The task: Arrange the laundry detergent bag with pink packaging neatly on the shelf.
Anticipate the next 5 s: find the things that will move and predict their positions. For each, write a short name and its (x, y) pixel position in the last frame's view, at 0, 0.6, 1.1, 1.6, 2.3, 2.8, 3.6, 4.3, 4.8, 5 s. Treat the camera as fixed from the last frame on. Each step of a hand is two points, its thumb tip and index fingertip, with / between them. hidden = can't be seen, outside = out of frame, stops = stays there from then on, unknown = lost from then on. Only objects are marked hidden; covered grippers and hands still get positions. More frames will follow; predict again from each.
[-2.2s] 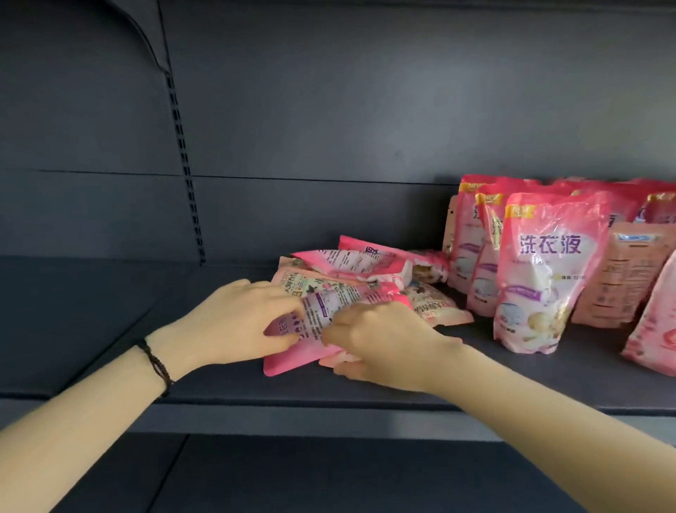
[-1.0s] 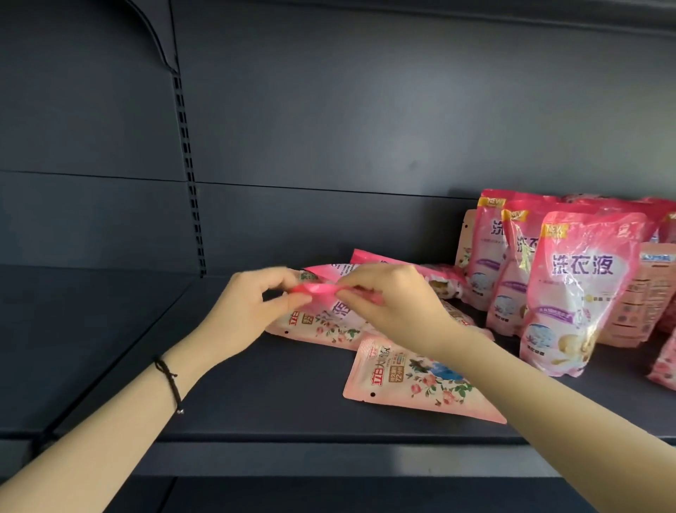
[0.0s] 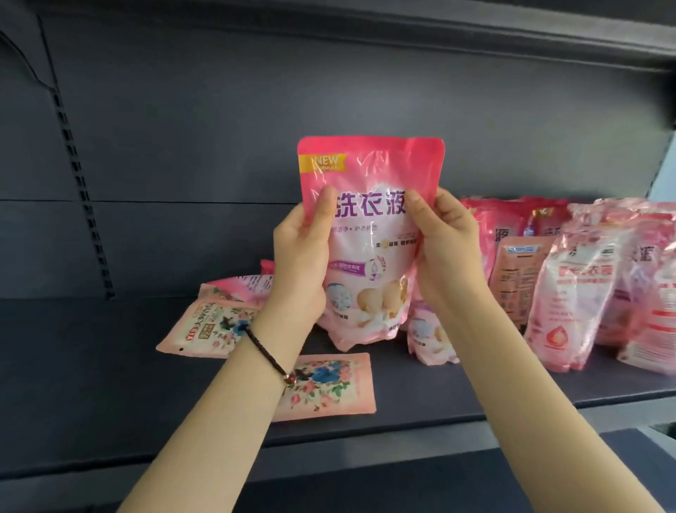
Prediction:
bright pink detergent pouch: (368, 241) (481, 307) (481, 299) stops
bright pink detergent pouch: (329, 278) (329, 278) (329, 278) (329, 278) (294, 274) (298, 257) (281, 213) (338, 228) (463, 306) (490, 332)
left hand: (337, 187)/(347, 200) (479, 261)/(454, 282) (423, 277)/(409, 277) (265, 294)/(244, 284) (269, 274)/(274, 262) (284, 214)/(283, 219) (242, 184)/(259, 186) (297, 188)/(313, 208) (456, 261)/(454, 274) (481, 290)/(479, 297)
right hand: (405, 197)/(398, 196) (517, 265)/(520, 272) (554, 238)/(545, 220) (338, 298)/(332, 279) (294, 264)/(296, 255) (294, 237)/(302, 244) (291, 173)/(286, 178) (372, 178)/(369, 199) (523, 242)/(526, 276) (541, 272)/(558, 306)

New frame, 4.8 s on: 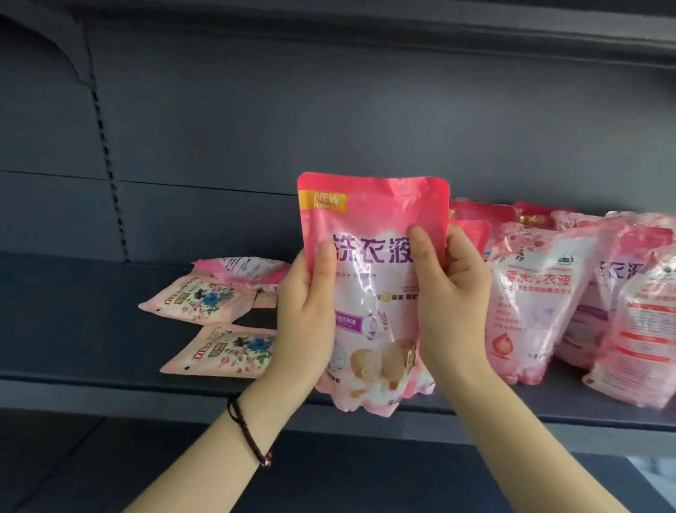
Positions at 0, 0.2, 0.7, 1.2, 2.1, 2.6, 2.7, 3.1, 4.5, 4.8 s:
bright pink detergent pouch: (373, 291) (405, 322) (415, 297) (420, 305) (434, 310) stops
bright pink detergent pouch: (243, 271) (243, 271) (243, 271) (243, 271) (243, 271) (266, 290) (268, 289) (269, 260) (290, 243) (288, 240)
left hand: (334, 239)/(356, 257) (370, 273)/(388, 284) (381, 257)/(394, 276) (401, 291)/(391, 269) (223, 280)/(218, 274) (202, 267)/(213, 255) (203, 263)/(212, 257) (234, 213)/(230, 219) (261, 223)/(271, 220) (264, 224)/(271, 223)
right hand: (417, 230)/(418, 264) (448, 265)/(455, 299) (453, 250)/(453, 264) (459, 269)/(449, 270) (274, 278)/(274, 271) (216, 264)/(229, 257) (215, 263)/(228, 258) (249, 237)/(259, 237) (296, 202)/(293, 216) (299, 204)/(309, 213)

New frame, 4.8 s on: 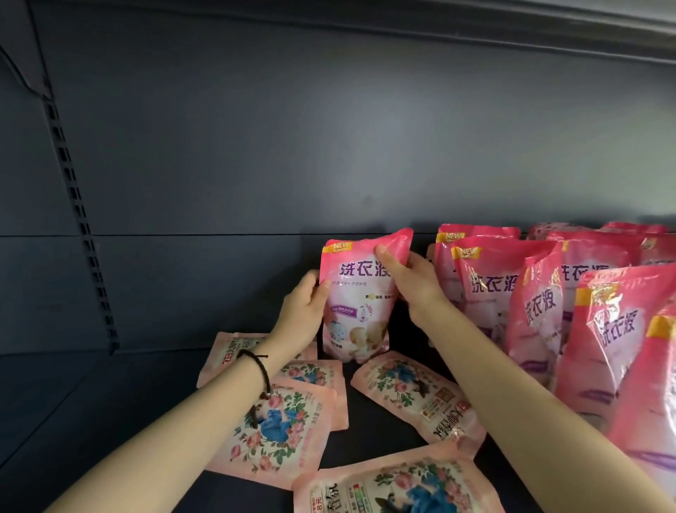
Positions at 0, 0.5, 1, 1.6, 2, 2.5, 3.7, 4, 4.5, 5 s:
bright pink detergent pouch: (360, 296) (365, 271) stops
small peach floral pouch: (420, 398) (420, 398) (448, 415) (384, 337) (384, 340) (380, 331) (417, 379) stops
small peach floral pouch: (399, 487) (399, 487) (399, 487) (399, 487) (399, 487) (399, 487) (399, 487) outside (426, 510) (401, 447)
left hand: (329, 279)/(336, 276) (329, 361)/(329, 343) (423, 436)/(439, 401) (368, 310)/(382, 305) (359, 309)/(373, 295) (346, 308)/(354, 306) outside outside outside (358, 468)/(325, 407)
right hand: (373, 249)/(378, 256) (378, 357)/(369, 339) (440, 388)/(426, 372) (445, 337)/(427, 299) (407, 316)/(398, 313) (404, 308)/(406, 291) outside outside (389, 423)/(382, 426) (383, 368)/(370, 374)

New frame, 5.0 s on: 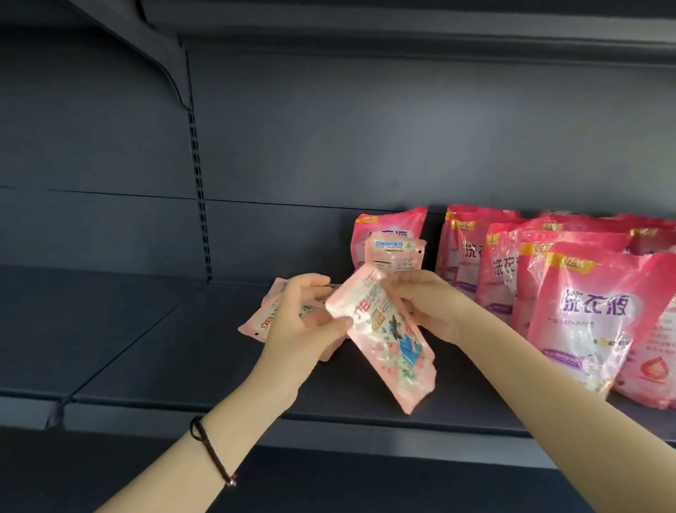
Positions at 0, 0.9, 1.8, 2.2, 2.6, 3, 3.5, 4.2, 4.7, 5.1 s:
small peach floral pouch: (386, 336) (396, 291) (401, 257) stops
small peach floral pouch: (269, 320) (269, 320) (269, 320) (269, 320) (295, 330) (299, 297) (357, 291) (403, 303) stops
left hand: (349, 320)/(333, 281) (363, 285)/(366, 282) (269, 282)/(270, 276) (276, 292)/(269, 301) (270, 311)/(269, 297) (272, 261)/(276, 263) (346, 253)/(350, 255) (329, 291)/(334, 288) (265, 299)/(263, 292) (264, 287)/(265, 276)
right hand: (380, 287)/(372, 292) (427, 292)/(416, 282) (321, 275)/(315, 265) (278, 289)/(293, 293) (286, 297)/(286, 298) (306, 255)/(303, 259) (388, 249)/(382, 250) (404, 246)/(397, 240) (298, 276)/(298, 269) (291, 290)/(301, 284)

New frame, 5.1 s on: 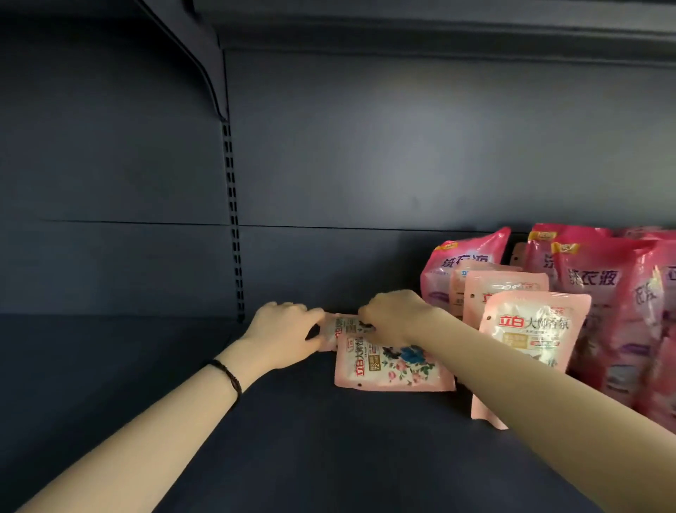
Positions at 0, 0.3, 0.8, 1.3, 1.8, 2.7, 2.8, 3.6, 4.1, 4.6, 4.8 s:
small peach floral pouch: (393, 362) (393, 374) (369, 331) (347, 326) (430, 344) (569, 372) stops
small peach floral pouch: (336, 328) (336, 328) (336, 328) (336, 328) (336, 328) (336, 328) (336, 328) (373, 336) (362, 324) (335, 287) (327, 296)
left hand: (330, 332)/(324, 316) (331, 336)/(328, 331) (327, 329)/(327, 331) (335, 305)/(339, 301) (407, 312)/(413, 297) (373, 338)/(356, 307) (348, 342)/(329, 310) (330, 312)/(316, 326) (327, 293)/(325, 293) (298, 258)/(288, 249) (296, 269)/(299, 267)
right hand: (362, 332)/(367, 323) (347, 343)/(359, 345) (357, 272)/(364, 296) (377, 307)/(366, 309) (482, 315)/(464, 332) (503, 357)/(475, 313) (424, 361)/(397, 314) (348, 310)/(353, 304) (350, 294)/(349, 297) (361, 266)/(350, 270) (358, 283)/(347, 285)

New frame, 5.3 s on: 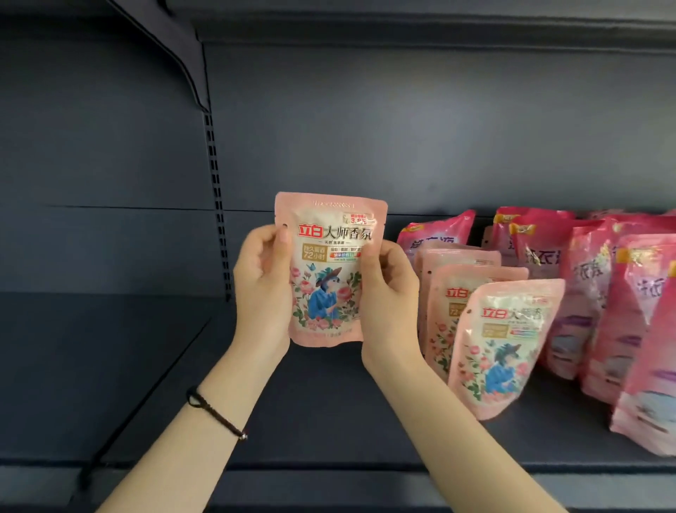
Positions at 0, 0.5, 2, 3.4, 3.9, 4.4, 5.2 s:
small peach floral pouch: (328, 270) (530, 369) (534, 359) hidden hidden hidden hidden
left hand: (283, 227)/(294, 232) (497, 312)/(477, 315) (529, 393)/(486, 355) outside outside outside outside
right hand: (370, 241)/(354, 249) (553, 324)/(541, 349) (608, 405)/(590, 364) outside outside outside outside

